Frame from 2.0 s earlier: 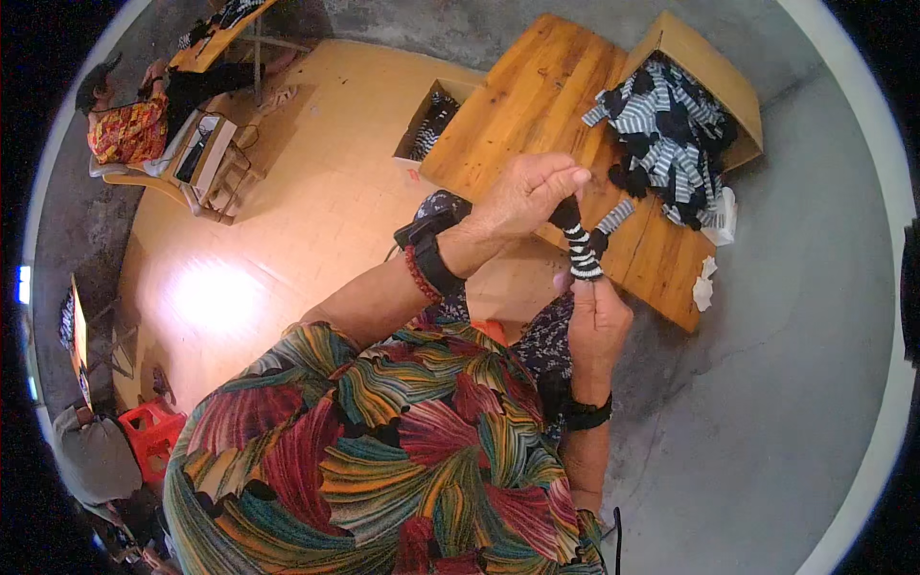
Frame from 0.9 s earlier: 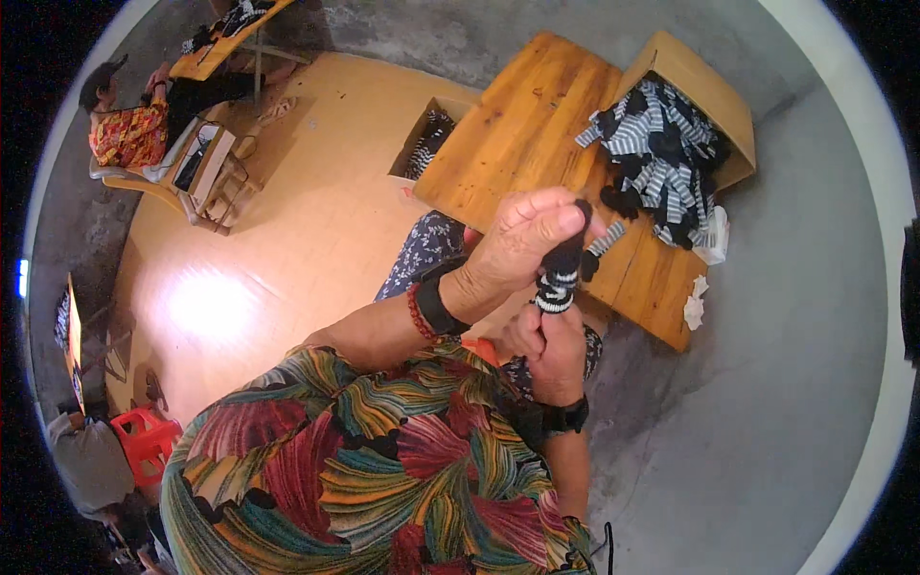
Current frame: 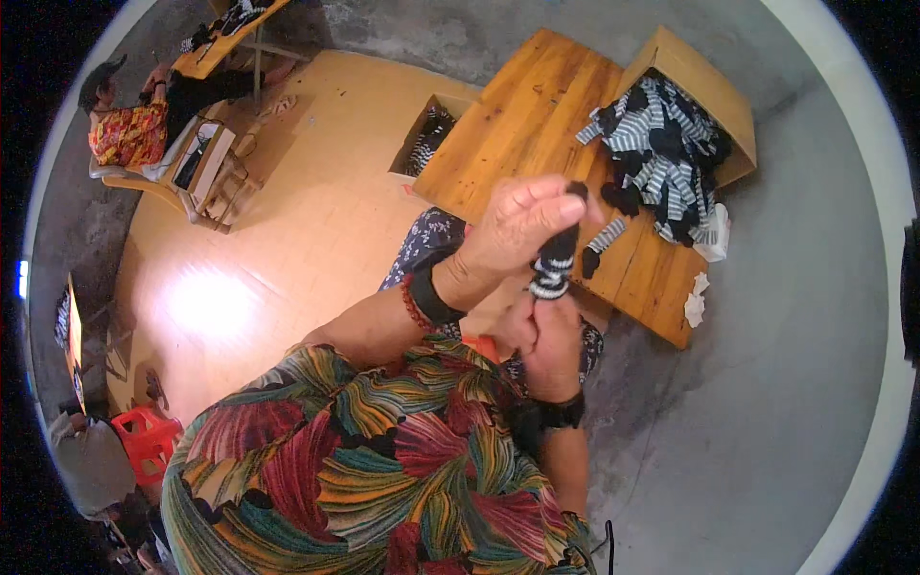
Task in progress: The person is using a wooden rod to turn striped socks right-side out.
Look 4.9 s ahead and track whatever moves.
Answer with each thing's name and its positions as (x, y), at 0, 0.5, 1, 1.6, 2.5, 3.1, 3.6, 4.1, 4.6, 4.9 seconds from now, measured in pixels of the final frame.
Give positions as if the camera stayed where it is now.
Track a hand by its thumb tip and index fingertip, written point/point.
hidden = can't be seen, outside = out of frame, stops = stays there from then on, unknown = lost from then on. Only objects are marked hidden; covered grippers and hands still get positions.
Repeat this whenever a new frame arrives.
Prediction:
black-and-white striped sock: (558, 252) (566, 253) (551, 234) (575, 299) (574, 290) (560, 274) (548, 287) (515, 244) (520, 237) (505, 220)
thin dark wooden rod with gold band: hidden (554, 316) (589, 287) (623, 257) (631, 258) (606, 262) (586, 263) (592, 270) (541, 259) (597, 271)
left hand: (582, 204)/(592, 220) (582, 201)/(591, 222) (565, 176)/(555, 198) (586, 255)/(586, 260) (535, 257)/(539, 270) (529, 304)/(531, 313) (532, 283)/(545, 295) (540, 254)/(538, 263) (540, 253)/(535, 256) (523, 227)/(527, 235)
right hand: (537, 293)/(526, 319) (570, 299)/(550, 324) (591, 321)/(596, 330) (586, 279)/(589, 271) (592, 270)/(599, 265) (586, 255)/(591, 259) (578, 255)/(580, 257) (563, 285)/(567, 286) (531, 287)/(539, 284) (560, 290)/(564, 290)

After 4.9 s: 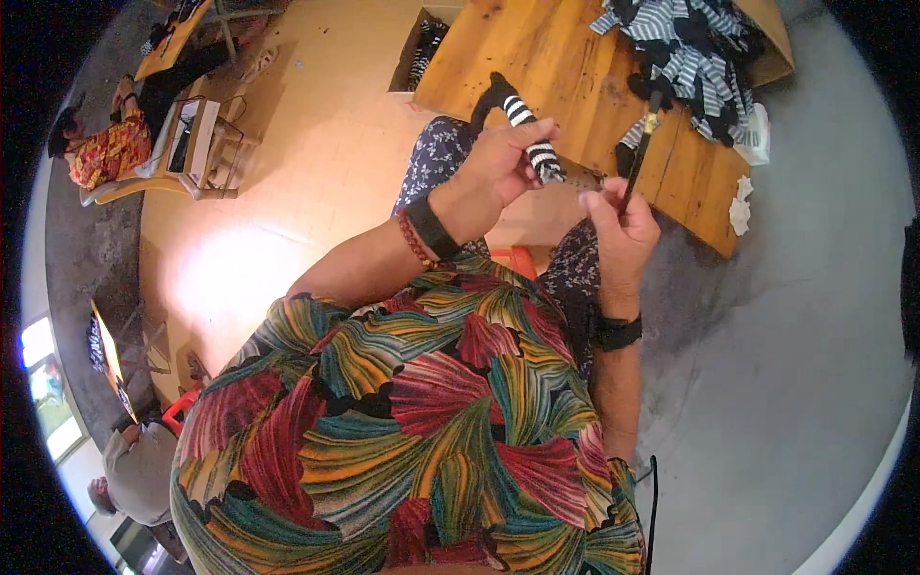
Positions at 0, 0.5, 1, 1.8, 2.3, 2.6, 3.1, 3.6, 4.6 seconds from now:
black-and-white striped sock: (520, 118) (523, 137) (525, 137) (442, 53) hidden hidden hidden hidden hidden
black-and-white striped sock: (634, 138) (634, 138) (634, 138) (634, 138) (636, 141) (596, 169) (562, 142) (589, 172) (590, 170)
thin dark wooden rod with gold band: (635, 170) (629, 169) (630, 164) (581, 197) (640, 158) (605, 167) (643, 160) (642, 140) (632, 148)
left hand: (543, 124)/(549, 133) (548, 140)/(553, 151) (550, 137)/(557, 149) (454, 64)/(456, 58) (424, 63)/(425, 62) (538, 154)/(541, 166) (569, 140)/(576, 134) (581, 179)/(585, 167) (573, 175)/(581, 169)
right hand: (595, 193)/(599, 193) (588, 192)/(594, 187) (589, 189)/(588, 183) (572, 212)/(578, 200) (618, 162)/(632, 170) (590, 186)/(592, 182) (611, 185)/(609, 178) (601, 171)/(597, 162) (596, 173)/(591, 176)

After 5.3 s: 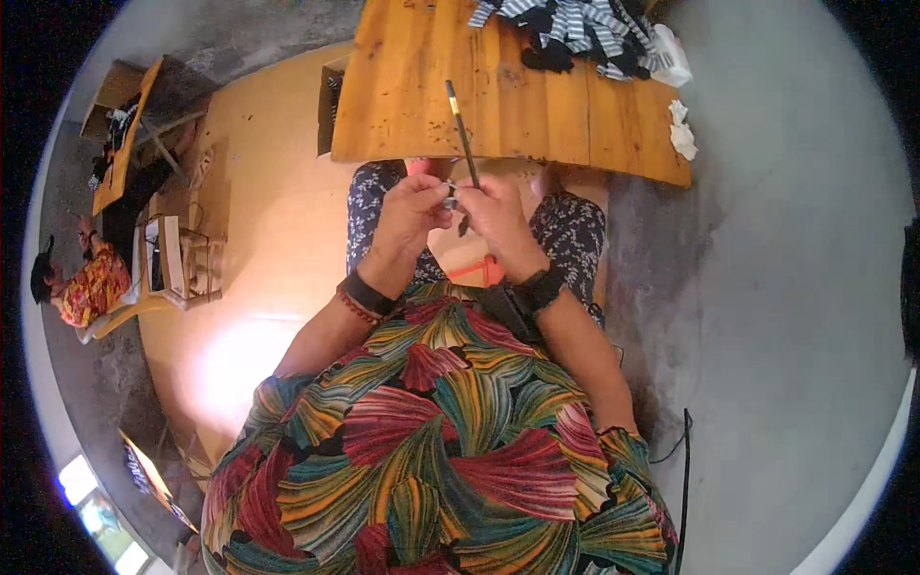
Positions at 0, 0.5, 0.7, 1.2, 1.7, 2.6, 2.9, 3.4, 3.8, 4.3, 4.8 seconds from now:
black-and-white striped sock: (453, 201) (466, 224) (461, 208) (451, 201) (414, 169) (447, 238) (456, 234) (465, 175) (454, 174) (451, 205) (446, 207)
thin dark wooden rod with gold band: (469, 158) (476, 175) (485, 174) (477, 178) (452, 170) (472, 177) (472, 187) (473, 181) (471, 155) (479, 169) (478, 170)
left hand: (444, 187)/(443, 189) (460, 210)/(465, 212) (460, 199)/(464, 200) (456, 203)/(461, 201) (445, 187)/(448, 188) (443, 206)/(433, 212) (459, 226)/(466, 228) (447, 198)/(457, 196) (454, 182)/(458, 177) (465, 211)/(463, 209) (454, 195)/(451, 185)
right hand: (462, 190)/(458, 198) (477, 207)/(474, 216) (476, 202)/(476, 210) (462, 210)/(472, 209) (461, 185)/(465, 179) (464, 213)/(462, 217) (468, 220)/(468, 225) (465, 202)/(466, 206) (475, 177)/(476, 171) (485, 200)/(476, 199) (472, 203)/(473, 209)

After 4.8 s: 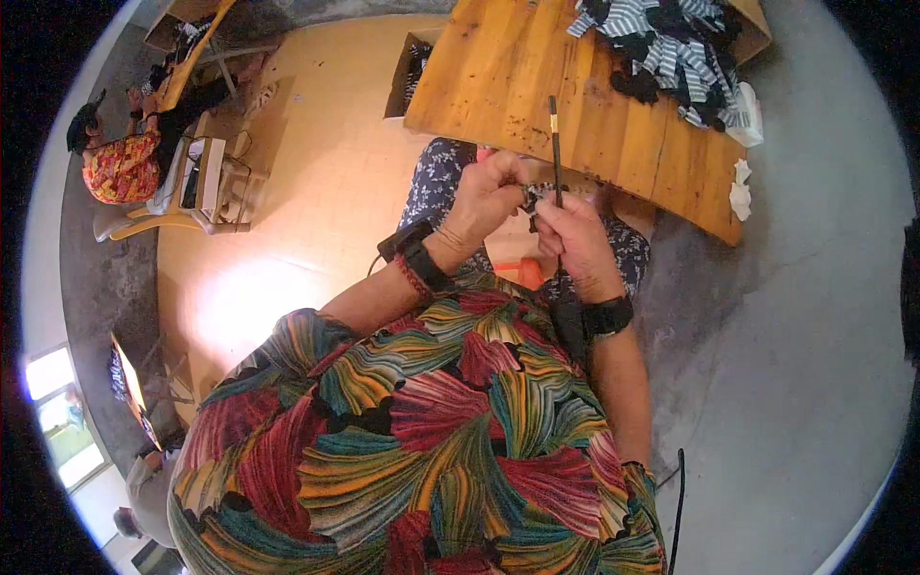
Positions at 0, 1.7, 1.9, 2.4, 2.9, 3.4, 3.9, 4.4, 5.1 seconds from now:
black-and-white striped sock: (530, 203) (545, 210) (540, 210) (550, 213) (544, 219) (544, 211) (552, 208) (538, 218) (549, 204)
thin dark wooden rod with gold band: (558, 175) (588, 180) (576, 176) (567, 181) (584, 182) (584, 182) (570, 181) (573, 184) (584, 209)
left hand: (528, 192)/(528, 182) (536, 209)/(554, 205) (528, 208)/(547, 203) (533, 210)/(546, 204) (538, 214)/(547, 207) (535, 203)/(539, 196) (546, 200)/(552, 189) (538, 201)/(541, 199) (539, 194)/(538, 189)
right hand: (544, 205)/(543, 211) (563, 212)/(558, 224) (555, 209)/(552, 219) (562, 207)/(565, 203) (560, 204)/(554, 203) (560, 205)/(553, 199) (563, 215)/(554, 211) (552, 210)/(548, 216) (568, 197)/(569, 198)

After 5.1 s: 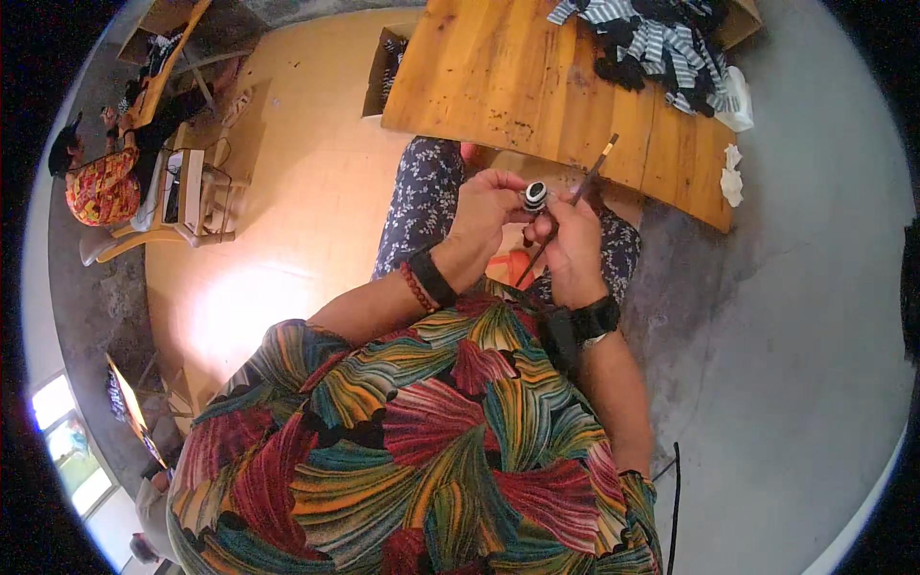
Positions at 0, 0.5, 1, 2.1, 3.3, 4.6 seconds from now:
black-and-white striped sock: (535, 200) (532, 225) (545, 224) (486, 160) (496, 143) (504, 150)
thin dark wooden rod with gold band: (571, 204) (584, 179) (572, 190) (533, 192) (525, 179) (529, 198)
left hand: (524, 191)/(522, 185) (536, 218)/(544, 211) (526, 216)/(535, 208) (475, 106)/(492, 120) (496, 95)/(513, 83) (531, 134)/(538, 133)
right hand: (554, 192)/(555, 193) (553, 209)/(549, 193) (557, 213)/(556, 196) (559, 220)/(558, 227) (534, 186)/(535, 206) (534, 212)/(533, 227)

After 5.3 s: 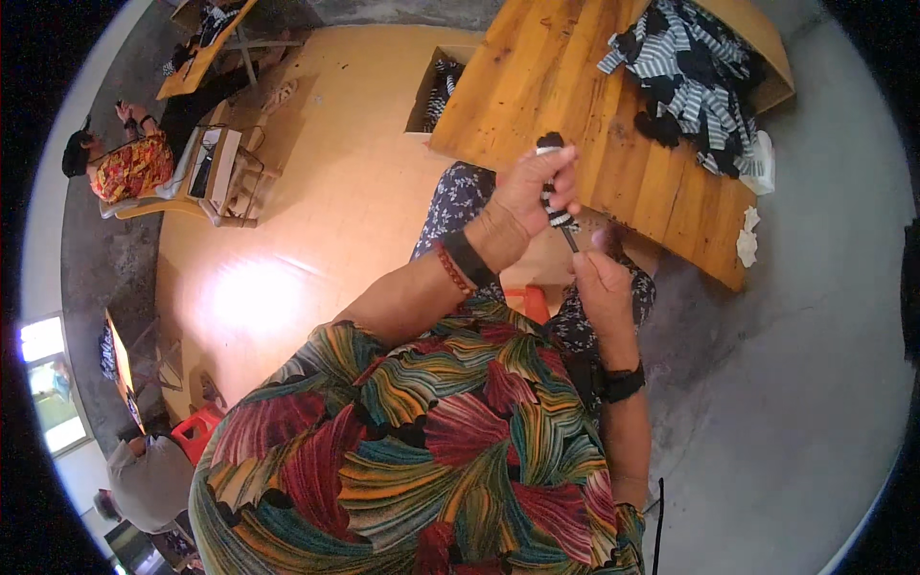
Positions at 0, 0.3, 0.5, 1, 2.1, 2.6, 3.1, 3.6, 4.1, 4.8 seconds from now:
black-and-white striped sock: (552, 185) (561, 188) (558, 182) (552, 196) (549, 185) (547, 193) (556, 192) (572, 179) (569, 192) (580, 202)
left hand: (564, 149)/(572, 157) (577, 161)/(568, 165) (576, 158)/(569, 159) (553, 155)/(554, 159) (561, 149)/(565, 132) (572, 159)/(581, 140) (563, 139)/(590, 140) (550, 121)/(586, 138) (539, 102)/(571, 118) (568, 134)/(597, 135)
right hand: (580, 257)/(577, 269) (571, 250)/(565, 264) (573, 248)/(564, 265) (568, 237)/(561, 255) (576, 268)/(568, 279) (580, 273)/(580, 285) (574, 261)/(566, 275) (574, 251)/(562, 263) (586, 266)/(577, 282) (583, 271)/(577, 291)

